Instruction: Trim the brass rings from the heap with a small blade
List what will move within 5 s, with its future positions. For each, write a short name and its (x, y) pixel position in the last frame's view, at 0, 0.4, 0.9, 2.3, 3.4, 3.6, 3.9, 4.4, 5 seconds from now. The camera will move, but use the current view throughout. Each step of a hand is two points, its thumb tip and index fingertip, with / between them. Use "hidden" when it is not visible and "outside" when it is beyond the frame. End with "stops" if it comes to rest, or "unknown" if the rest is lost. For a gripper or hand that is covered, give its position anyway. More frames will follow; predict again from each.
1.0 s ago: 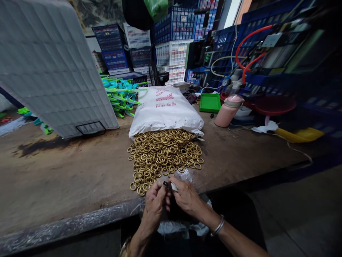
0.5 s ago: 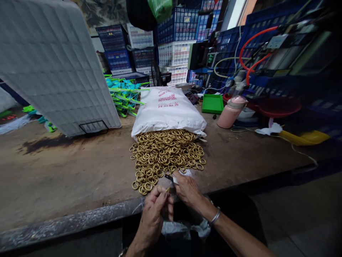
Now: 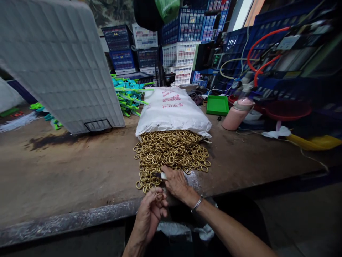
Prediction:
small blade with white-wrapped handle: (161, 176) (172, 172) (177, 180) (176, 181) (169, 187) (169, 188) (172, 180) (177, 175) (173, 179)
brass ring: hidden hidden (168, 181) (167, 187) (163, 186) (163, 187) (163, 183) (156, 187) (141, 199)
left hand: (158, 192)/(161, 192) (159, 185)/(160, 189) (167, 180)/(166, 180) (165, 183)/(168, 194) (164, 184)/(165, 192) (164, 185)/(164, 193) (162, 184)/(162, 191) (156, 185)/(157, 190) (143, 184)/(144, 185)
right hand: (168, 179)/(163, 174) (174, 176)/(169, 175) (169, 178)/(173, 187) (168, 179)/(171, 188) (173, 192)/(165, 188) (175, 192)/(167, 188) (178, 188)/(170, 184) (182, 181)/(176, 179) (176, 182)/(172, 182)

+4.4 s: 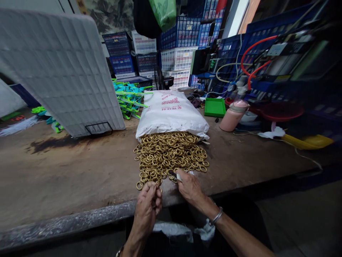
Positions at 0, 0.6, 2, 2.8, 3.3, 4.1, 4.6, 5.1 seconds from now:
small blade with white-wrapped handle: (176, 176) (173, 180) (173, 177) (181, 182) (176, 187) (179, 177) (173, 177) (183, 174)
brass ring: (157, 187) (142, 199) hidden hidden hidden hidden hidden hidden
brass ring: hidden (171, 176) (165, 183) (174, 186) (171, 186) (179, 218) hidden hidden
left hand: (156, 185)/(157, 190) (144, 184)/(145, 185) (165, 181)/(165, 177) (174, 183)/(174, 194) (171, 183)/(170, 190) (181, 214)/(179, 222) (174, 211)/(175, 212) (175, 209)/(174, 212)
right hand: (182, 181)/(176, 180) (176, 182)/(172, 182) (167, 180)/(167, 184) (174, 180)/(176, 188) (180, 191)/(174, 190) (183, 179)/(179, 179) (178, 179)/(174, 175) (183, 178)/(180, 174)

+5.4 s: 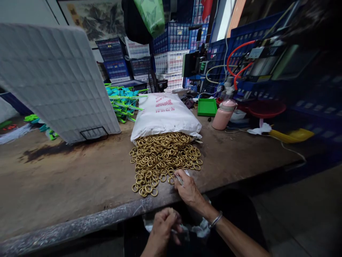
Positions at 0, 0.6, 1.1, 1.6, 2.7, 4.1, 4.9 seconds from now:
small blade with white-wrapped handle: (178, 178) (176, 182) (177, 180) (176, 182) (169, 189) (172, 174) (173, 178)
brass ring: (173, 181) (166, 186) (168, 187) (168, 186) (163, 188) hidden hidden
brass ring: hidden hidden hidden hidden hidden (171, 182) (166, 187)
left hand: (177, 209)/(179, 217) (165, 187)/(168, 191) (168, 185)/(169, 192) (169, 184)/(169, 194) (166, 186)/(167, 193) (158, 184)/(159, 193) (166, 188)/(170, 181)
right hand: (176, 180)/(173, 179) (168, 181)/(169, 183) (169, 179)/(170, 185) (168, 180)/(170, 188) (179, 190)/(172, 186) (177, 178)/(173, 175) (168, 188)/(167, 184)

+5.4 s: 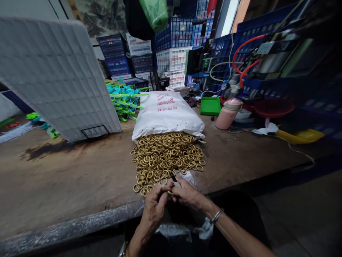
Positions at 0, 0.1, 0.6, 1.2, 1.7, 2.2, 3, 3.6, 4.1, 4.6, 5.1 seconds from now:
small blade with white-wrapped handle: (175, 180) (175, 180) (175, 185) (174, 186) (173, 185) (174, 183) (173, 183) (168, 190) (174, 175) (167, 172) (162, 174)
brass ring: (169, 192) (168, 190) (166, 189) (165, 189) (163, 189) (164, 187) (163, 187) (160, 188) (153, 206) (151, 204) (150, 204)
left hand: (168, 193)/(172, 193) (166, 191)/(170, 193) (168, 189)/(167, 193) (164, 186)/(164, 194) (163, 186)/(163, 193) (162, 186)/(163, 192) (160, 187)/(160, 193) (163, 189)/(161, 196) (156, 186)/(156, 189) (152, 187)/(155, 189) (150, 185)/(154, 193)
right hand: (169, 190)/(169, 189) (169, 186)/(170, 189) (166, 183)/(172, 192) (166, 184)/(168, 191) (165, 183)/(167, 190) (166, 182)/(167, 189) (168, 183)/(169, 189) (175, 197)/(166, 194) (179, 179)/(174, 176) (171, 174)/(169, 172) (166, 176)/(165, 173)

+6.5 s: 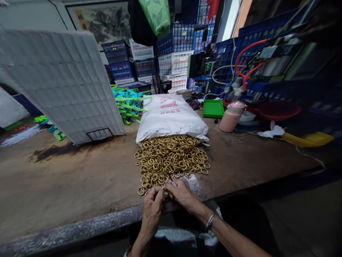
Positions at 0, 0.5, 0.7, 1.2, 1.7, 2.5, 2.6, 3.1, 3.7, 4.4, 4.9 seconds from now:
small blade with white-wrapped handle: (173, 183) (170, 184) (171, 185) (173, 185) (173, 185) (171, 185) (168, 185) (162, 180) (176, 175) (178, 174) (186, 173)
brass ring: (165, 191) (164, 190) (164, 189) (164, 192) (164, 191) (163, 194) (160, 193) (144, 208) hidden hidden hidden
brass ring: hidden hidden hidden hidden hidden hidden hidden hidden (168, 185) (174, 180) (179, 178)
left hand: (164, 188)/(165, 196) (163, 187)/(164, 195) (164, 188)/(164, 195) (164, 189)/(164, 196) (164, 189)/(165, 197) (162, 194)/(162, 202) (158, 194)/(159, 201) (145, 194)/(149, 189) (161, 181)/(161, 179) (177, 181)/(172, 179) (180, 176)/(177, 177)
right hand: (166, 183)/(170, 192) (165, 184)/(168, 192) (165, 183)/(168, 193) (166, 184)/(168, 191) (166, 184)/(169, 191) (179, 191)/(173, 187) (177, 190)/(171, 186) (167, 183)/(165, 179) (168, 174)/(171, 182) (174, 176)/(180, 183) (180, 173)/(182, 179)

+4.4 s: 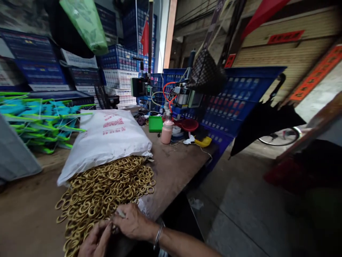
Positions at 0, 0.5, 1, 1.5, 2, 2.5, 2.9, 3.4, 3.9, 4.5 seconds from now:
small blade with white-wrapped handle: (120, 212) (129, 205) (129, 208) (128, 208) (123, 218) (153, 187) (143, 200) (128, 218) (132, 223) (136, 212)
brass ring: (113, 224) (119, 219) (116, 221) (115, 228) (113, 225) (109, 254) (118, 249) hidden hidden hidden
brass ring: hidden hidden hidden hidden hidden hidden hidden (118, 230) (120, 232) (123, 246)
left hand: (114, 227)/(112, 223) (118, 218)/(117, 218) (113, 219)/(116, 219) (112, 227)/(114, 234) (112, 228)/(112, 237) (116, 230)/(119, 230) (121, 228)/(123, 230) (118, 231)/(120, 239) (115, 233)/(117, 242) (120, 247)/outside
right hand: (113, 218)/(121, 224) (121, 210)/(124, 217) (115, 215)/(117, 217) (118, 214)/(120, 225) (133, 221)/(125, 220) (153, 190)/(153, 188) (145, 203)/(141, 202) (119, 223)/(123, 228) (126, 225)/(128, 232) (142, 217)/(136, 217)

